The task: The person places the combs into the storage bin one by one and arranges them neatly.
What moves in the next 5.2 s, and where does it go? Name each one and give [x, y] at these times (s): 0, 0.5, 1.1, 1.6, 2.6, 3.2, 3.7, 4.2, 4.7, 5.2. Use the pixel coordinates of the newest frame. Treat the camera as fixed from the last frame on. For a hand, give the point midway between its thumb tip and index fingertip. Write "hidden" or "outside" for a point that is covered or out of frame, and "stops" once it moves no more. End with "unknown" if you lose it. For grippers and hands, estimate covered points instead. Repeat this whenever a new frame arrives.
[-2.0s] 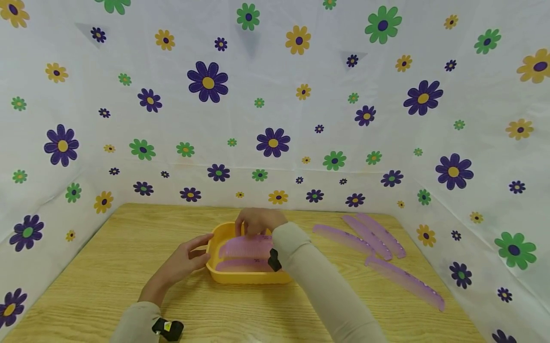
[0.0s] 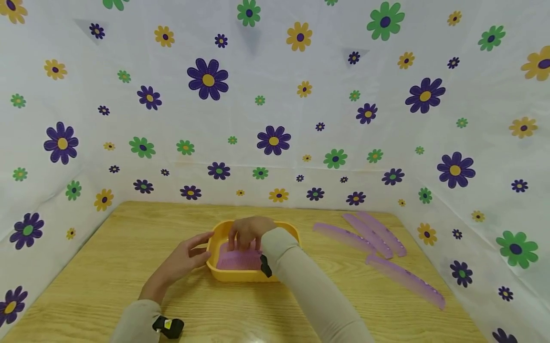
right hand: [240, 248] [238, 244] [244, 242] [255, 239] [283, 231] [300, 230] [310, 229] [324, 231] [337, 230] [342, 232]

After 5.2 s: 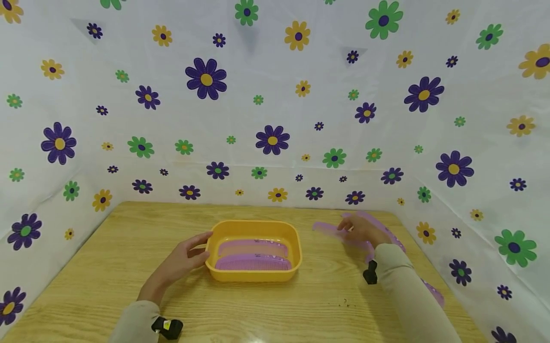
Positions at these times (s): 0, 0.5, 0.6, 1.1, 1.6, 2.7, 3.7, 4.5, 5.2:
translucent purple comb: [345, 235] [347, 236] [346, 236] [345, 236] [343, 237] [336, 239] [329, 217] [302, 215] [283, 223]
right hand: [342, 232] [342, 232] [343, 233] [345, 232] [346, 235] [340, 231] [332, 208] [308, 206] [289, 211]

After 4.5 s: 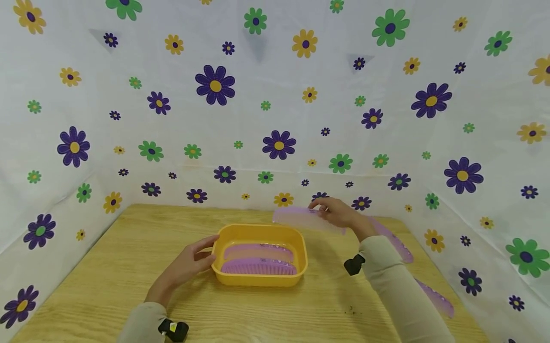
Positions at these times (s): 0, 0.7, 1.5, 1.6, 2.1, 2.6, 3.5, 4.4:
translucent purple comb: [310, 218] [290, 226] [273, 234] [271, 234] [264, 239] [259, 243] [258, 248] [259, 250]
right hand: [314, 210] [295, 215] [276, 222] [275, 223] [270, 229] [266, 233] [266, 237] [269, 238]

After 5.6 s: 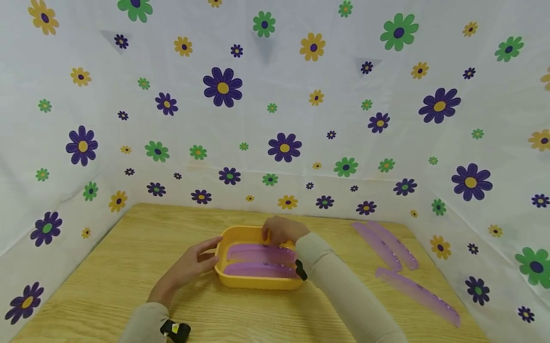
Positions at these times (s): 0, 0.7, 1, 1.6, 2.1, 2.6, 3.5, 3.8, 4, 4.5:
right hand: [269, 241] [286, 233] [302, 233] [333, 243] [357, 254] [372, 260] [392, 268] [397, 271] [401, 273] [406, 280]

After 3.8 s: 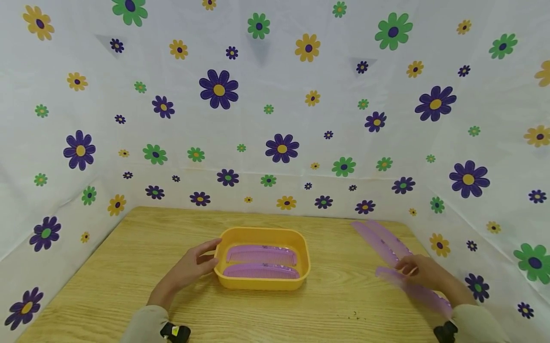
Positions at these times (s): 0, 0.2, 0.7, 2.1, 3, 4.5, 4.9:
translucent purple comb: [418, 291] [418, 290] [419, 291] [420, 291] [416, 283] [411, 267] [404, 264]
right hand: [397, 269] [401, 272] [406, 278] [409, 277] [407, 265] [400, 251] [393, 249]

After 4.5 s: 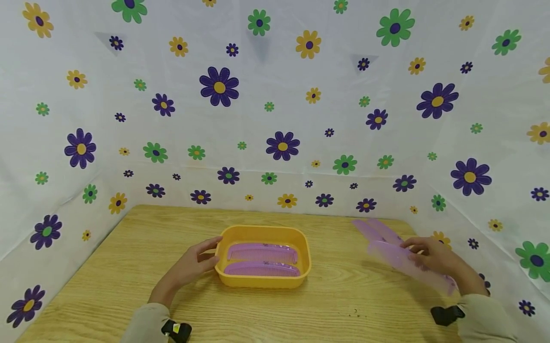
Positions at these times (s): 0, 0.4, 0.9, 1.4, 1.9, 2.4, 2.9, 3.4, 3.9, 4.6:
translucent purple comb: [412, 265] [405, 262] [391, 258] [381, 253] [364, 249] [352, 244] [339, 242] [330, 240] [321, 239] [305, 241]
right hand: [401, 250] [394, 247] [380, 244] [370, 240] [354, 236] [345, 232] [333, 229] [324, 227] [316, 227] [300, 229]

